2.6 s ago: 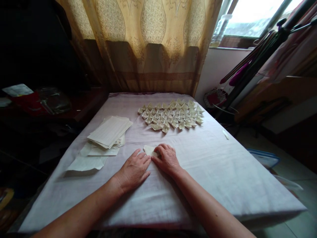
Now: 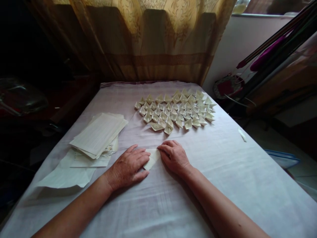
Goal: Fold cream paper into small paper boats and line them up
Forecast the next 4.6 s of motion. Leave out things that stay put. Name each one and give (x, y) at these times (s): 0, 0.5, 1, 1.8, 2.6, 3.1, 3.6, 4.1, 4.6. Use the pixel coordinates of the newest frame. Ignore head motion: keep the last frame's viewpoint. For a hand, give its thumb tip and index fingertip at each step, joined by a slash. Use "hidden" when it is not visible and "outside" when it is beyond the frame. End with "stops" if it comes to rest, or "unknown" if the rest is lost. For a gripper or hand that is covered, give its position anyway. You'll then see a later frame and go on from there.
left hand: (147, 171)/(149, 163) (142, 168)/(145, 167) (141, 163)/(148, 159) (143, 160)/(142, 163) (145, 158)/(149, 152) (145, 156)/(148, 154) (143, 160)/(147, 160) (133, 166)/(143, 162) (128, 167)/(139, 163)
right hand: (162, 150)/(157, 149) (162, 152)/(159, 154) (154, 166)/(150, 156) (155, 155)/(155, 157) (155, 152)/(158, 155) (156, 152)/(156, 151) (151, 155)/(155, 154) (156, 153)/(155, 154) (158, 152)/(155, 153)

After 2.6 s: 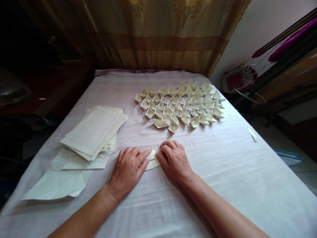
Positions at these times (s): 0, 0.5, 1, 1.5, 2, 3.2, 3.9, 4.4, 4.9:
folded cream paper: (153, 159) (153, 159) (150, 159) (151, 159) (150, 160) (153, 161) (164, 146) (152, 156) (151, 156)
left hand: (147, 160)/(151, 152) (147, 157)/(150, 154) (144, 161)/(150, 161) (134, 169)/(145, 164) (128, 170)/(140, 165) (150, 156)/(150, 151) (164, 146)/(156, 145) (144, 160)/(148, 162) (143, 161)/(141, 165)
right hand: (158, 152)/(161, 155) (159, 152)/(159, 151) (153, 156)/(158, 154) (159, 153)/(158, 155) (161, 152)/(158, 154) (161, 152)/(162, 153) (162, 153)/(159, 151) (158, 157)/(158, 160) (161, 159)/(162, 162)

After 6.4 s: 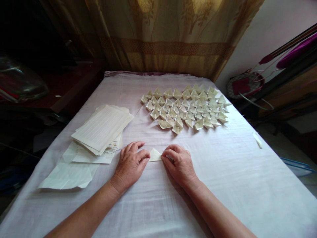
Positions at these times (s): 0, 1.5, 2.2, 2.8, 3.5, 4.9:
left hand: (146, 158)/(148, 158) (152, 157)/(150, 152) (155, 159)/(151, 160) (154, 158)/(152, 159) (153, 156)/(152, 157) (158, 159)/(157, 157)
right hand: (164, 156)/(163, 158) (165, 156)/(165, 157) (165, 158)/(164, 159) (165, 159)/(165, 161) (166, 158)/(167, 161) (167, 162)/(165, 159)

